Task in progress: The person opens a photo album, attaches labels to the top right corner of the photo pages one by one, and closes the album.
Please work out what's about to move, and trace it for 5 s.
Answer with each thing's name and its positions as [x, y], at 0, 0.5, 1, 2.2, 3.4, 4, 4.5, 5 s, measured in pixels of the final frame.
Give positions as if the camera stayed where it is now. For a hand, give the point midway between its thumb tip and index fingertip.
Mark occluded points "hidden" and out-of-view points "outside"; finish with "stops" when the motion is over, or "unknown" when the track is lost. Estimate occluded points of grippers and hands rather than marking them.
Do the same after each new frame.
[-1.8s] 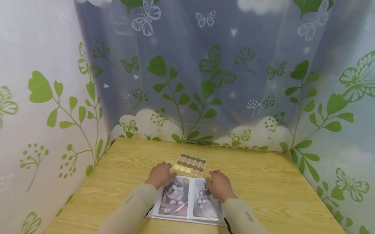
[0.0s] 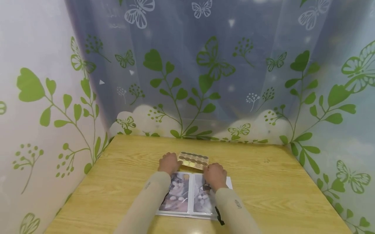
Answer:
sheet of round stickers: [193, 161] [197, 162] [199, 162] [206, 163] [201, 165] [196, 166] stops
left hand: [180, 159] [183, 160] [184, 161] [191, 161] [204, 168] [199, 169] [202, 172] [204, 174]
right hand: [205, 168] [210, 163] [214, 165] [222, 170] [217, 169] [212, 169] [205, 173] [204, 174]

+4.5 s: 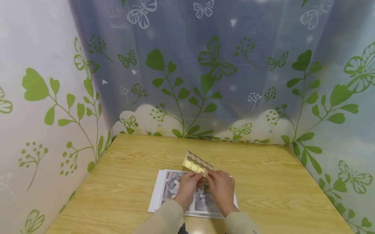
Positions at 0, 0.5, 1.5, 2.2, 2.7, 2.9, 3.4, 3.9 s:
sheet of round stickers: [197, 164] [198, 164] [199, 163] [200, 163] [197, 166] [194, 164] [187, 162] [191, 161]
round tan sticker: hidden hidden hidden [213, 176] [217, 175] [219, 175] [223, 176] [226, 177]
left hand: [203, 171] [205, 173] [205, 174] [204, 173] [200, 169] [197, 167] [190, 162] [192, 163]
right hand: [207, 172] [205, 173] [207, 173] [211, 173] [219, 171] [221, 171] [226, 173] [229, 174]

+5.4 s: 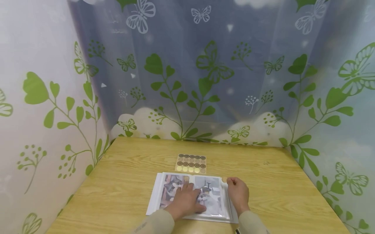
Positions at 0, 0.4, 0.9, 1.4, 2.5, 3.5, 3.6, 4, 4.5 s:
round tan sticker: [224, 180] [222, 178] [220, 176] [219, 176] [215, 180] hidden hidden hidden hidden
right hand: [227, 176] [224, 174] [221, 172] [221, 173] [212, 179] [210, 180] [209, 179] [206, 180] [207, 183]

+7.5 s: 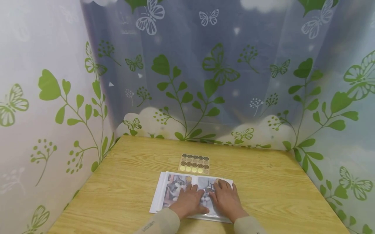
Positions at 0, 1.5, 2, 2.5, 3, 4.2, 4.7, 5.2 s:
right hand: [211, 184] [215, 180] [210, 181] [210, 181] [215, 183] [226, 189] stops

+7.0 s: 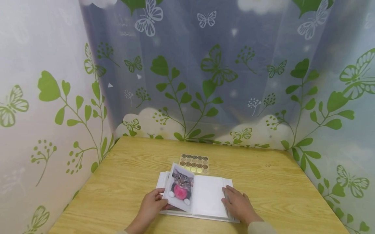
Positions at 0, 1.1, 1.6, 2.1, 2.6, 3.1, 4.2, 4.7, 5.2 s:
left hand: [168, 192] [161, 200] [157, 190] [163, 177] [169, 164] [179, 162] [181, 166] [182, 161] [183, 157]
right hand: [221, 190] [221, 190] [221, 190] [222, 187] [220, 176] [211, 170] [208, 170] [208, 166] [210, 165]

